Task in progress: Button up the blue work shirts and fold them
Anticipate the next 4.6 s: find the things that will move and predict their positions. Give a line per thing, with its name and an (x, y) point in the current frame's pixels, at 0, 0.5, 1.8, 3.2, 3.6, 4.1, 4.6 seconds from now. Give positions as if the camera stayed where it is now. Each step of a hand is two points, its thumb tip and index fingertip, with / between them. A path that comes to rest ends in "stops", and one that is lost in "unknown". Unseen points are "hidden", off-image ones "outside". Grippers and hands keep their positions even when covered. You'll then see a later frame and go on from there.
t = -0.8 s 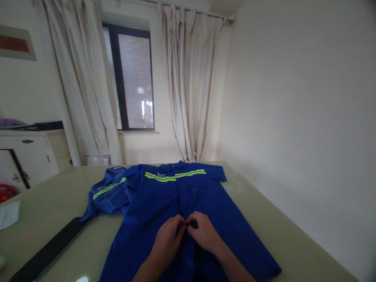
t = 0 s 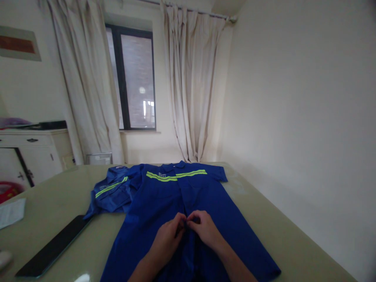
blue work shirt with reflective stripes: (184, 208) (184, 209) (183, 210) (191, 229) (191, 228) (190, 225) (190, 224)
left hand: (182, 231)/(188, 224) (179, 225)/(185, 224) (181, 224)/(183, 218) (186, 222)/(188, 224) (186, 221)/(191, 223) (186, 221)/(189, 225) (185, 219)/(189, 221)
right hand: (188, 223)/(186, 223) (188, 223)/(186, 223) (196, 226)/(189, 224) (194, 224)/(192, 221) (194, 221)/(193, 219) (193, 216)/(189, 221) (193, 223)/(189, 221)

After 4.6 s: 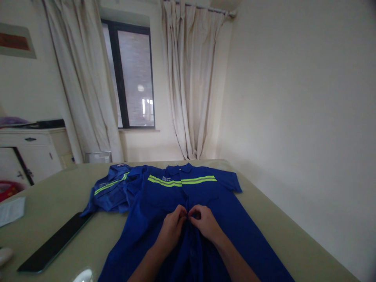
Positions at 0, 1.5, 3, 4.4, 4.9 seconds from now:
left hand: (184, 215)/(187, 216) (184, 222)/(187, 222) (183, 212)/(183, 216) (184, 222)/(184, 225) (184, 219)/(187, 211)

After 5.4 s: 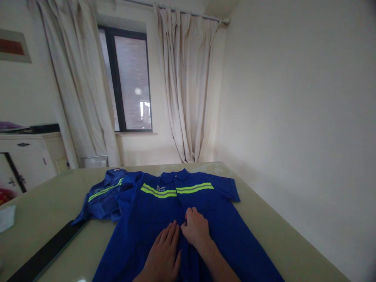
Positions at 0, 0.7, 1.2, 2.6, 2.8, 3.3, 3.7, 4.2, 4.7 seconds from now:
left hand: (178, 246)/(181, 226) (176, 222)/(181, 221) (181, 219)/(184, 218) (178, 213)/(182, 211) stops
right hand: (187, 222)/(186, 217) (182, 219)/(184, 216) (188, 212)/(185, 217) (185, 212)/(183, 211) (185, 211)/(182, 211) (185, 209)/(183, 212) (185, 211)/(183, 210) stops

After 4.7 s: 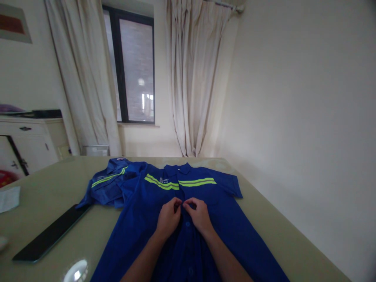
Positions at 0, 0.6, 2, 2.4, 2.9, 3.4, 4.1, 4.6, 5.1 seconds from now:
blue work shirt with reflective stripes: (187, 223) (187, 222) (187, 230) (184, 235) (187, 233) (187, 235) stops
left hand: (179, 205)/(183, 205) (183, 203)/(184, 206) (177, 225)/(184, 210) (176, 217)/(179, 219) (182, 208)/(186, 209) (182, 207)/(184, 208) (182, 204)/(185, 202) (184, 203)/(186, 202) (182, 209)/(187, 205)
right hand: (185, 204)/(183, 205) (185, 206)/(184, 204) (185, 210)/(187, 212) (187, 205)/(185, 206) stops

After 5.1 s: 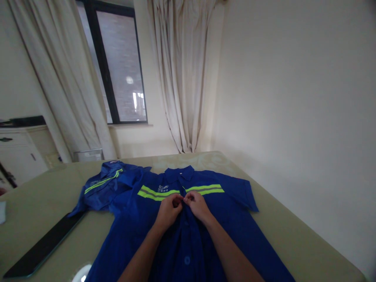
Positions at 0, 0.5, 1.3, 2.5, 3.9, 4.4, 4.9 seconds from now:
left hand: (180, 205)/(184, 201) (179, 201)/(183, 203) (182, 201)/(183, 198) (181, 197)/(183, 197) (180, 198)/(184, 198) (187, 200)/(187, 196) (182, 200)/(185, 194)
right hand: (185, 200)/(185, 201) (189, 202)/(183, 200) (192, 194)/(188, 191) (187, 196)/(184, 194) (187, 198)/(185, 199) (186, 195)/(187, 200) (185, 196)/(183, 198)

